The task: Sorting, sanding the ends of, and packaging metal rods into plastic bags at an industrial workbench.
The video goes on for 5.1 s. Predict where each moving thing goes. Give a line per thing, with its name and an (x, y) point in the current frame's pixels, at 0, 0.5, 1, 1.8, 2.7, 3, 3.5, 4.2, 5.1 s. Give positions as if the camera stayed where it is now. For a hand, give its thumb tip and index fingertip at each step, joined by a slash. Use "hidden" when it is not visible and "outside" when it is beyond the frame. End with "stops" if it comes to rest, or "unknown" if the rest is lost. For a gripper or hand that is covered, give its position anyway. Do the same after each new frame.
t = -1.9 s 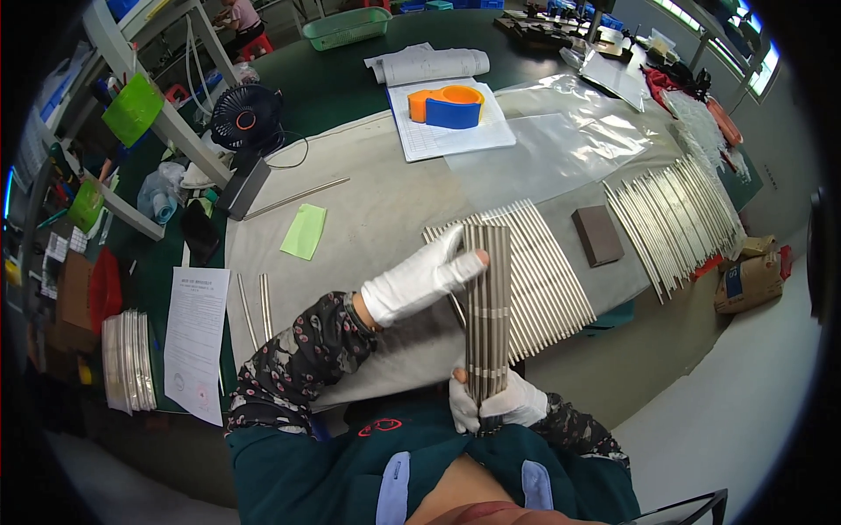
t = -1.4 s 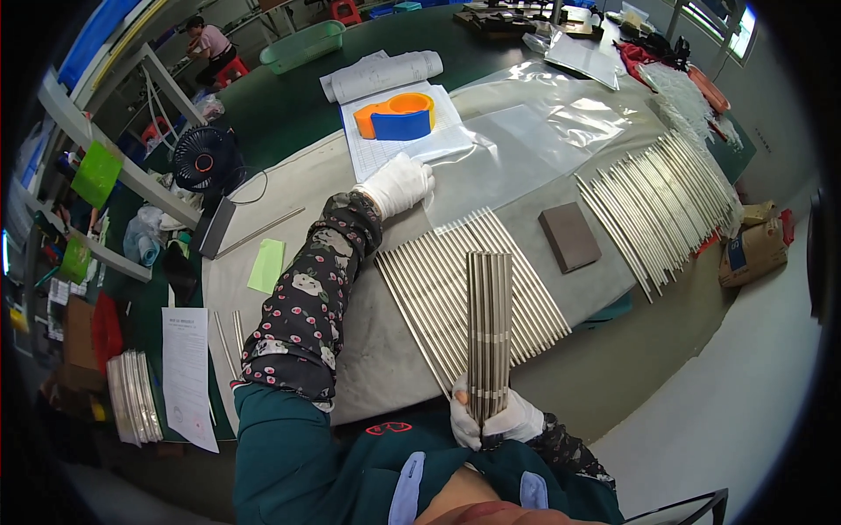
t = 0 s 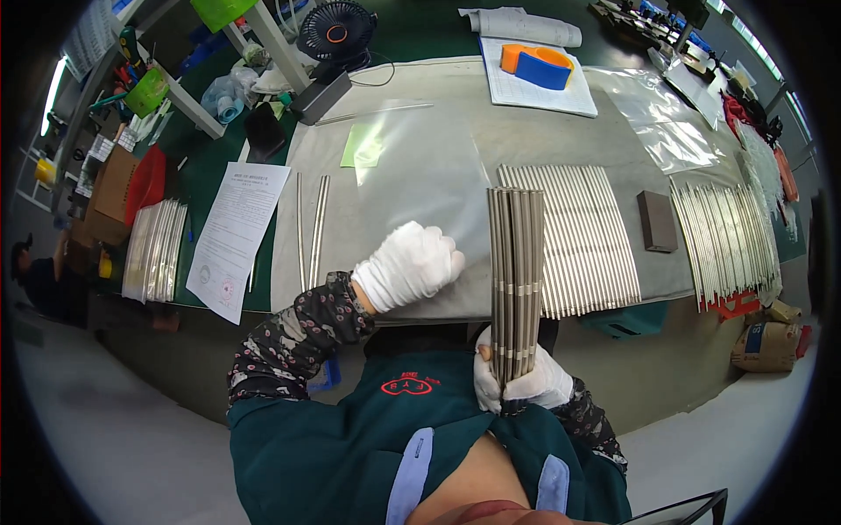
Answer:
bundle of metal rods: (516, 289) (497, 284) (478, 295) (483, 239) (425, 168) stops
bundle of metal rods: (576, 240) (576, 240) (576, 240) (576, 240) (576, 240) (564, 239) (548, 251) (578, 260) (570, 164)
clear plastic bag: (420, 184) (412, 209) (458, 191) (462, 233) (448, 226) stops
left hand: (439, 263)/(438, 260) (440, 245)/(423, 235) (465, 219)/(457, 209) (434, 327)/(435, 326) (432, 318)/(436, 282) (510, 271)/(557, 242) (512, 298)/(585, 281) (586, 301)/(623, 299) (605, 151)/(594, 112)
right hand: (507, 398)/(480, 354) (500, 378)/(470, 342) (486, 371)/(457, 342) (485, 277)/(460, 263) (616, 291)/(614, 279) (623, 253)/(635, 259) (575, 284)/(585, 294) (617, 318)/(575, 315) (595, 141)/(603, 114)

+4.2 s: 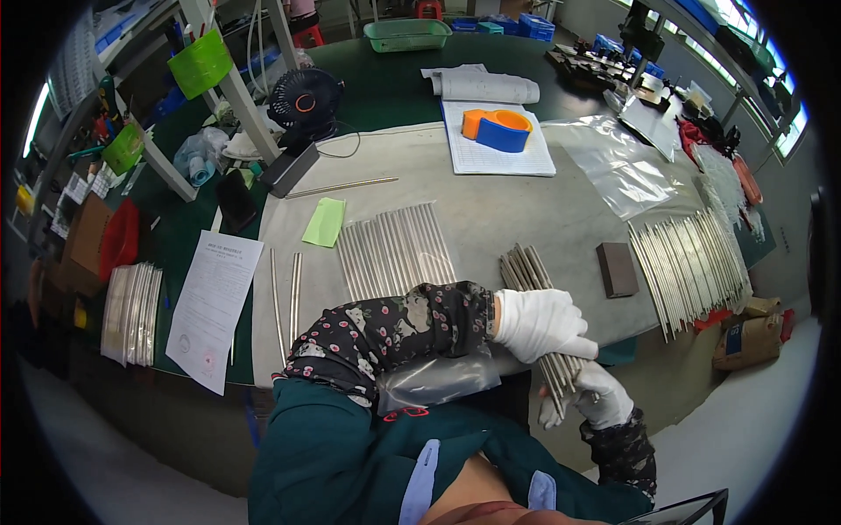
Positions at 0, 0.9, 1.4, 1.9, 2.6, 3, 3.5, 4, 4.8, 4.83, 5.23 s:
bundle of metal rods: (541, 322) (530, 240) (532, 242) (536, 249) (535, 249) (535, 250) (530, 249) stops
left hand: (552, 356)/(587, 350) (562, 225)/(552, 189) (562, 227)/(552, 189) (564, 226)/(558, 186) (552, 220)/(543, 191) (548, 221)/(550, 187) (544, 217)/(540, 189) (543, 223)/(547, 194) (543, 230)/(549, 207) (546, 229)/(553, 206) (533, 233)/(539, 213)
right hand: (582, 370)/(543, 369) (553, 217)/(560, 189) (555, 212)/(568, 206) (554, 211)/(568, 204) (558, 209)/(568, 195) (553, 208)/(563, 188) (546, 202)/(556, 188) (547, 207)/(546, 193) (546, 213)/(541, 185) (547, 212)/(540, 183) (542, 215)/(540, 197)

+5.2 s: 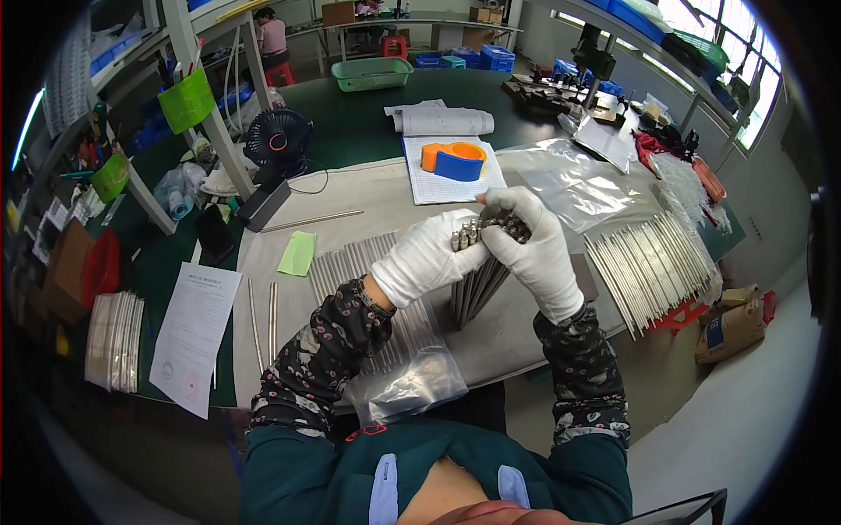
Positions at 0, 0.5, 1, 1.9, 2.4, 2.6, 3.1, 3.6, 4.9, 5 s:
bundle of metal rods: (484, 269) (484, 273) (501, 263) (485, 255) (483, 253) (470, 285) (486, 257) (492, 259) (485, 251) (488, 252)
dark brown sanding block: (583, 277) (583, 277) (583, 277) (569, 217) (539, 172) (484, 204) (558, 253) (565, 273) (557, 269) (555, 271)
left hand: (484, 249)/(490, 232) (484, 256)/(480, 238) (507, 290)/(502, 244) (512, 252)/(507, 219) (510, 249)/(505, 198) (511, 247)/(514, 199) (515, 254)/(506, 222) (490, 305)/(488, 267) (510, 250)/(505, 222) (514, 246)/(507, 222)
right hand: (489, 231)/(485, 215) (488, 238)/(484, 224) (476, 271)/(486, 182) (573, 252)/(588, 217) (544, 197)/(548, 160) (506, 230)/(495, 183) (554, 266)/(566, 247) (473, 257)/(481, 220) (547, 285)/(581, 253) (545, 297)/(576, 269)

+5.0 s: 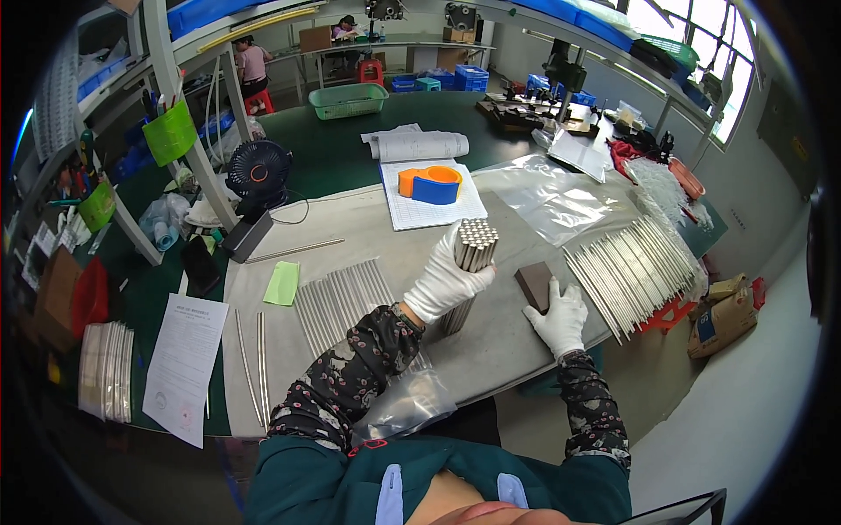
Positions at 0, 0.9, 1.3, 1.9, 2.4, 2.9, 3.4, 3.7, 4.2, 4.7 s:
bundle of metal rods: (467, 273) (462, 270) (452, 259) (447, 253) (455, 313) (467, 421) (434, 414) (376, 351) (354, 326) (424, 344)
clear plastic bag: (368, 335) (368, 335) (368, 335) (368, 335) (368, 335) (366, 363) (358, 361) (346, 350) (358, 340) (434, 358)
left hand: (491, 266)/(483, 243) (487, 265)/(483, 236) (478, 259)/(472, 249) (471, 243)/(462, 225) (470, 275)/(453, 263) (362, 403)/(359, 397) (396, 397)/(378, 402) (395, 396)/(383, 401) (381, 401)/(374, 402) (438, 437)/(428, 440)
right hand: (529, 312)/(557, 282) (483, 311)/(496, 260) (426, 313)/(434, 296) (424, 305)/(431, 288) (458, 377)/(452, 360) (485, 489)/(480, 471) (461, 477)/(445, 459) (371, 398)/(361, 387) (381, 330)/(381, 286) (463, 370)/(479, 328)

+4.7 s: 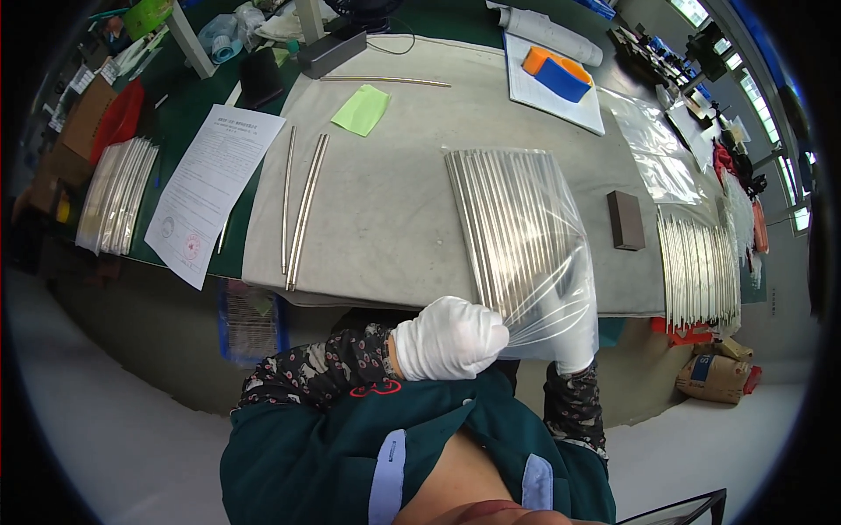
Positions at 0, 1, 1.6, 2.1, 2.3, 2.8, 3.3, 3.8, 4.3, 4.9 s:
left hand: (490, 346)/(478, 345) (506, 305)/(522, 239) (475, 329)/(503, 253) (482, 322)/(508, 257) (482, 319)/(507, 253) (456, 319)/(477, 253) unknown
right hand: (542, 279)/(573, 240) (504, 333)/(515, 284) (523, 319)/(546, 286) (496, 303)/(515, 256) (488, 305)/(507, 258) (516, 324)/(530, 289) (506, 322)/(524, 287) (473, 324)/(474, 285) (510, 320)/(516, 307) (526, 293)/(562, 257)

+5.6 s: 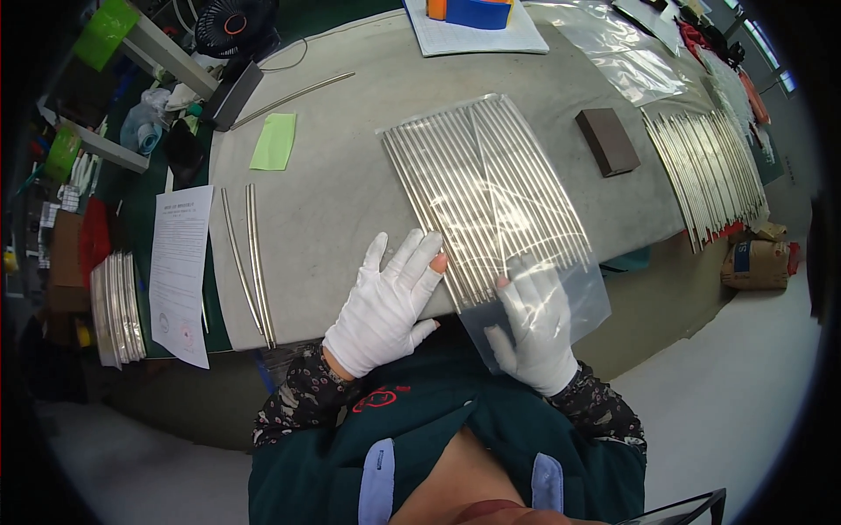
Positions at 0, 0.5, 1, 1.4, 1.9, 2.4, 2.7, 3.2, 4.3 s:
bundle of metal rods: (486, 199) (480, 194) (483, 195) (487, 194) (483, 200) (491, 194) (492, 203) (496, 224) (484, 210)
clear plastic bag: (497, 230) (497, 223) (491, 222) (500, 225) (505, 229) (502, 229) (497, 232) (484, 247) (492, 242)
left hand: (429, 327)/(446, 255) (443, 325)/(446, 248) (437, 331)/(444, 249) (485, 288)/(485, 198) (515, 218)/(486, 129) (548, 269)/(547, 190) (550, 315)/(567, 237) (399, 380)/(395, 365) (432, 303)/(469, 323)
right hand: (491, 331)/(501, 280) (479, 330)/(462, 305) (512, 306)/(517, 277) (503, 282)/(525, 229) (525, 320)/(542, 311) (601, 344)/(606, 349) (586, 270)/(577, 281) (521, 362)/(518, 361) (581, 281)/(551, 290)

